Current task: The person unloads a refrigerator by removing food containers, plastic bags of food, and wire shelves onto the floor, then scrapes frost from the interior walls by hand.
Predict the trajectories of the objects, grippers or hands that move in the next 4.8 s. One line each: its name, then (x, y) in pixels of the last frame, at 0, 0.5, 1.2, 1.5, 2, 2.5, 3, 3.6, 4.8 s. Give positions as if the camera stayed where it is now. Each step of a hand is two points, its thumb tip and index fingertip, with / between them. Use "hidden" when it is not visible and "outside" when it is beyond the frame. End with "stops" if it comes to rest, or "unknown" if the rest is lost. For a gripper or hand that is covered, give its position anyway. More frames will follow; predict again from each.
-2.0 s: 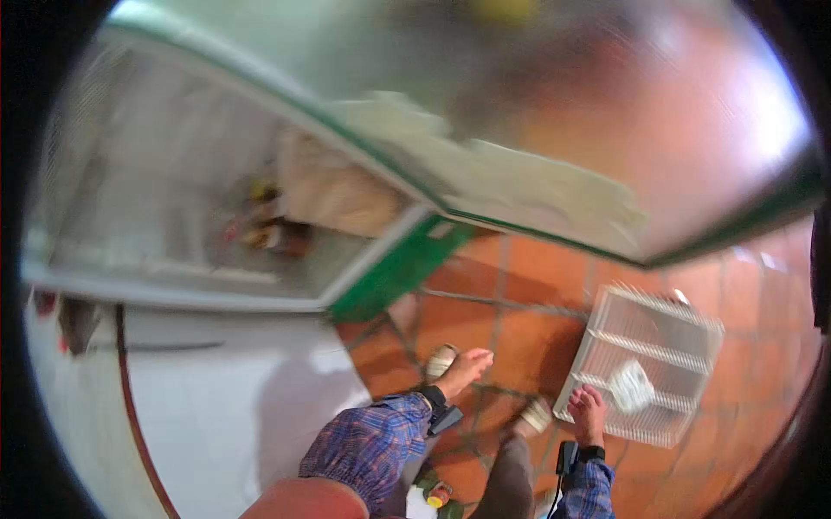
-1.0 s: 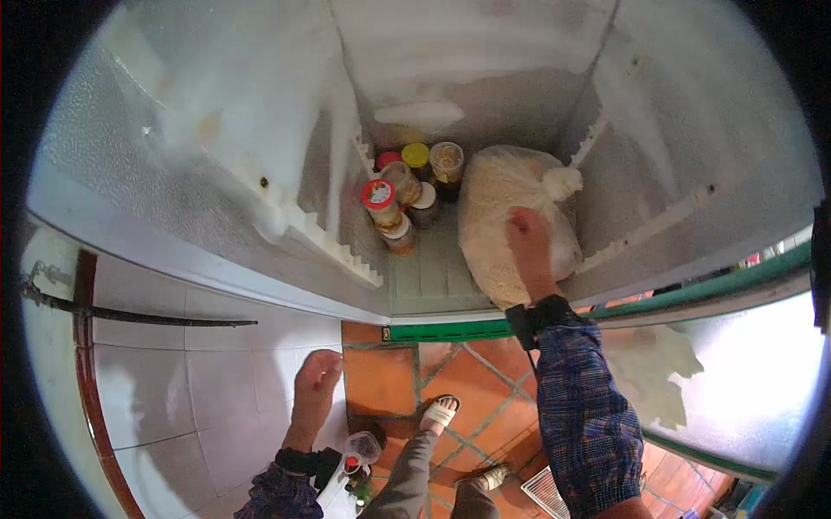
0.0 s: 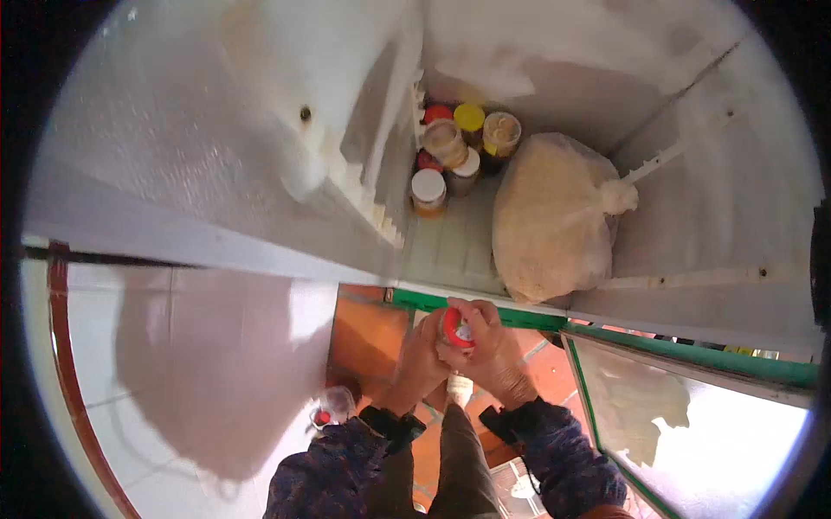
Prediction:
jar with red and white lid and yellow label: (456, 328) (418, 401) (331, 378) (324, 382) (329, 377) stops
clear plastic tub with translucent lid: (444, 143) (444, 143) hidden hidden hidden (437, 146) (456, 193) (447, 340) (349, 461)
white-lidded jar of orange-brown food: (428, 192) (428, 192) (428, 192) (428, 192) (428, 192) (428, 192) (428, 192) (419, 193) (362, 434)
left hand: (463, 349)/(448, 306) (416, 416)/(395, 393) (421, 507)/(404, 493) (419, 508)/(403, 492) (411, 508)/(398, 492) (432, 486)/(415, 473) (457, 323)/(428, 295) (463, 350)/(429, 320) (360, 459)/(340, 459)
right hand: (444, 345)/(456, 301) (414, 413)/(405, 387) (325, 382)/(316, 373) (319, 384)/(314, 377) (427, 305)/(426, 298) (434, 161)/(443, 133) (454, 214)/(462, 179) (416, 205)/(424, 170) (362, 438)/(346, 431)

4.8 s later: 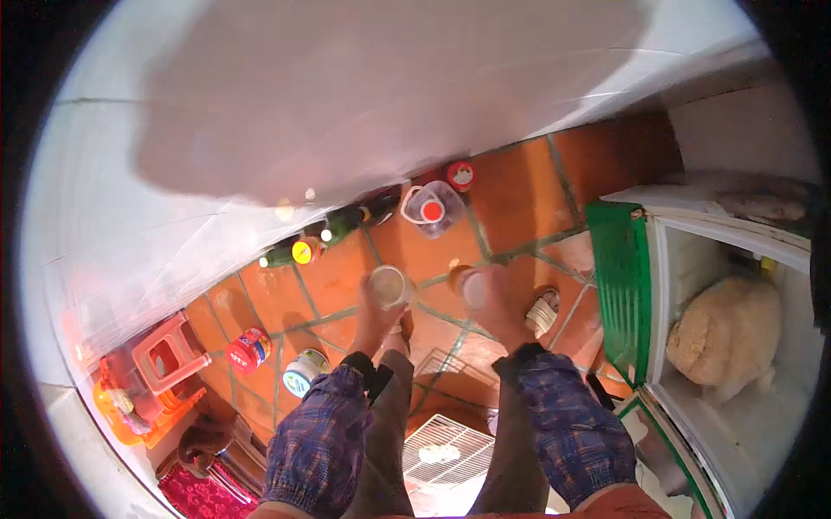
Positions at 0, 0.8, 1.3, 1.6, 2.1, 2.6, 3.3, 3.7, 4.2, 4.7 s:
clear plastic tub with translucent lid: (387, 287) (352, 252) (367, 260) stops
white-lidded jar of orange-brown food: (471, 285) (383, 241) stops
white-lidded jar of dark food: (756, 248) (756, 248) (756, 248) (756, 248) (743, 261) (725, 278) (352, 298) (326, 271) (333, 268) (333, 268)
left hand: (406, 301)/(376, 271) (368, 256)/(337, 246) (382, 289)/(373, 275) (437, 304)/(435, 292) (518, 340)/(513, 329) (431, 449)/(402, 413) (399, 454)/(373, 424) (394, 453)/(369, 426) (398, 458)/(376, 422) (446, 452)/(420, 415)
right hand: (471, 292)/(473, 264) (397, 265)/(388, 240) (601, 307)/(603, 294) (722, 284)/(730, 275) (734, 233)/(756, 234) (723, 285)/(745, 279) (356, 308)/(349, 279) (330, 272)/(322, 254) (563, 290)/(564, 283) (776, 335)/(784, 329)

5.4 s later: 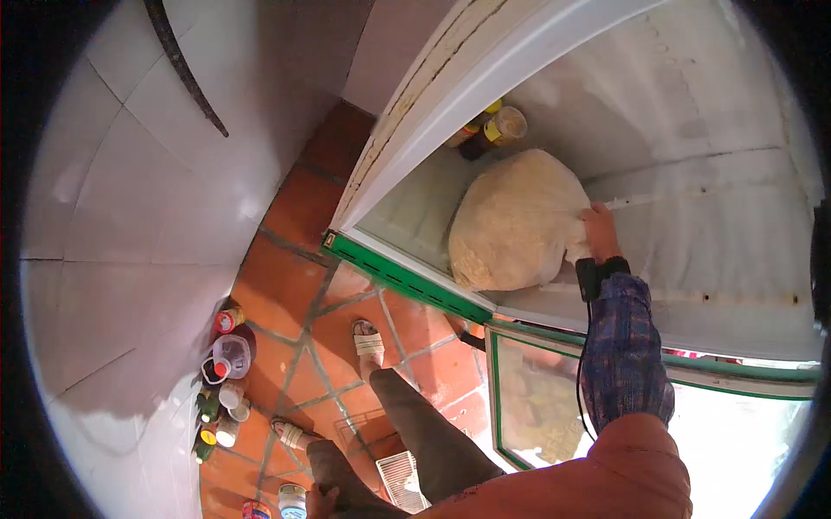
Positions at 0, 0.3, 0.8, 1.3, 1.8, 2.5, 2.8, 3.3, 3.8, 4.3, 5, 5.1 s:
knotted plastic bag of food: (519, 221) (529, 230) (412, 330) (341, 432) (385, 513) outside outside outside stops
left hand: (339, 487)/(327, 484) (340, 477)/(329, 471) (323, 379)/(344, 367) (272, 407)/(279, 397) (332, 437)/(321, 423) (354, 481)/(349, 473) (354, 463)/(350, 457) (375, 495)/(373, 488) (354, 499)/(348, 490) (339, 236)/(306, 152) (405, 154)/(393, 140) (382, 155)/(373, 143)
right hand: (580, 210)/(579, 203) (597, 241)/(596, 228) (534, 407)/(537, 379) outside/(414, 506) outside outside outside outside (410, 516)/(412, 512) (425, 387)/(427, 381) (483, 218)/(497, 197) (492, 191)/(511, 173)

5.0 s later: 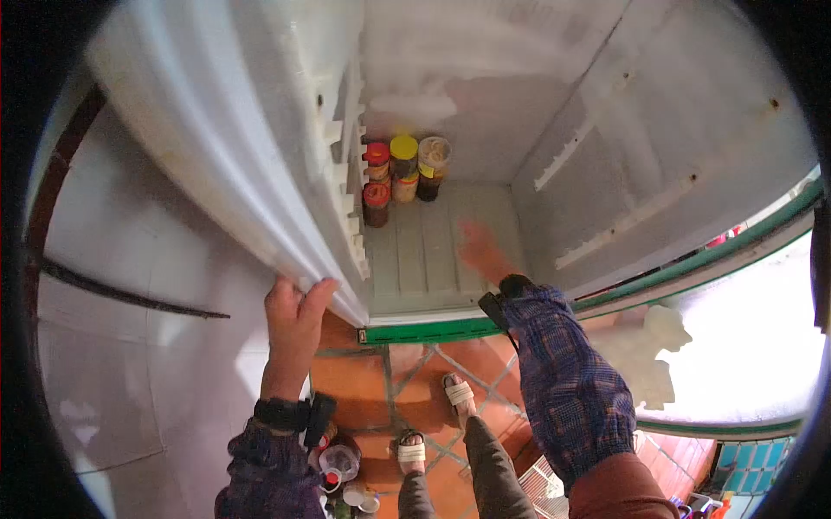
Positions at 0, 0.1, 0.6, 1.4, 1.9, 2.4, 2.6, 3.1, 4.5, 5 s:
clear jar of sliced food: (434, 156) (434, 156) (428, 147) (430, 328) (463, 393) (447, 448) (426, 493) (394, 513) (371, 477) (371, 477)
red-lidded jar of dark sauce: (428, 187) (428, 187) (428, 187) (429, 175) (442, 208) (425, 348) (388, 397) (323, 424) (313, 421) (313, 421)
left hand: (329, 277)/(317, 271) (320, 284)/(309, 278) (412, 363)/(399, 356) (426, 323)/(424, 319) (462, 387)/(439, 381) (441, 450)/(421, 436) (423, 499)/(403, 486) outside/(384, 513) (413, 480)/(410, 475) (530, 420)/(520, 409)
right hand: (459, 249)/(459, 223) (453, 220)/(458, 194) (422, 160)/(435, 131) (429, 178)/(435, 157) (444, 204)/(448, 185) (450, 345)/(442, 322) (394, 404)/(388, 383) (322, 430)/(308, 424) (414, 361)/(406, 360) (435, 186)/(428, 165)

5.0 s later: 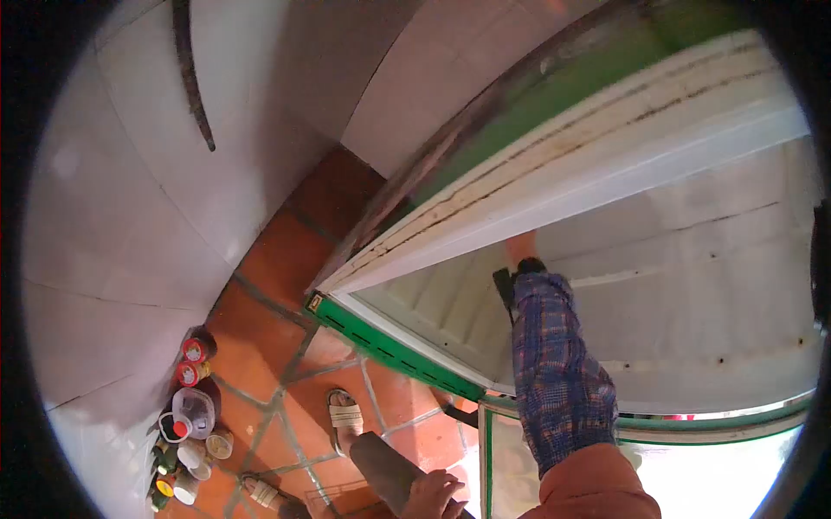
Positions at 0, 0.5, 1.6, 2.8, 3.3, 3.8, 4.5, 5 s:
jar with plain yellow lid: hidden (504, 161) (413, 368) outside (213, 515) (187, 485) stops
brown jar with orange-red lid: (439, 190) (439, 190) (434, 181) (226, 400) (211, 385) stops
left hand: (465, 501)/(462, 486) (473, 485)/(470, 473) (426, 380)/(402, 350) outside/(218, 514) (226, 515)/(203, 509) (194, 479)/(178, 482) (239, 469)/(230, 455) (508, 236)/(468, 133)
right hand: (499, 219)/(510, 197) (491, 163)/(515, 154) (433, 183)/(457, 161) (223, 410)/(217, 385) (208, 398)/(200, 379) (252, 514)/(248, 510) (299, 461)/(295, 458) (439, 316)/(438, 307)

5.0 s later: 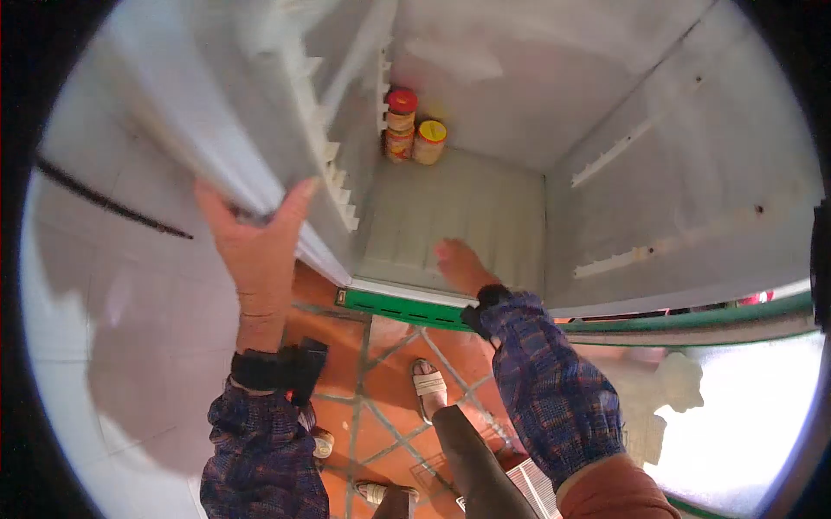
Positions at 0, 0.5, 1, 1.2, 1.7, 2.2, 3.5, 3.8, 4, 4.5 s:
beige jar with red-rimmed yellow lid: (430, 141) (430, 141) (434, 151) (426, 199) (411, 246) (401, 304) (394, 377) (392, 381) (384, 376) (244, 440)
jar with red and yellow label: (399, 143) (399, 143) (399, 143) (399, 143) (399, 143) (399, 143) (393, 135) (410, 145) (434, 155) (401, 330)
left hand: (308, 187)/(243, 154) (236, 265)/(221, 236) (264, 244)/(241, 237) (254, 258)/(236, 251) (376, 295)/(348, 263) (417, 310)/(399, 286) (420, 383)/(386, 354) (422, 388)/(386, 360) (415, 385)/(380, 356) (261, 475)/(236, 418)
right hand: (439, 260)/(436, 252) (442, 146)/(444, 122) (429, 146)/(448, 132) (430, 191)/(446, 175) (427, 238)/(421, 205) (404, 138)/(408, 114) (389, 134)/(402, 111) (403, 142)/(417, 124) (434, 159)/(450, 140) (432, 341)/(431, 284)

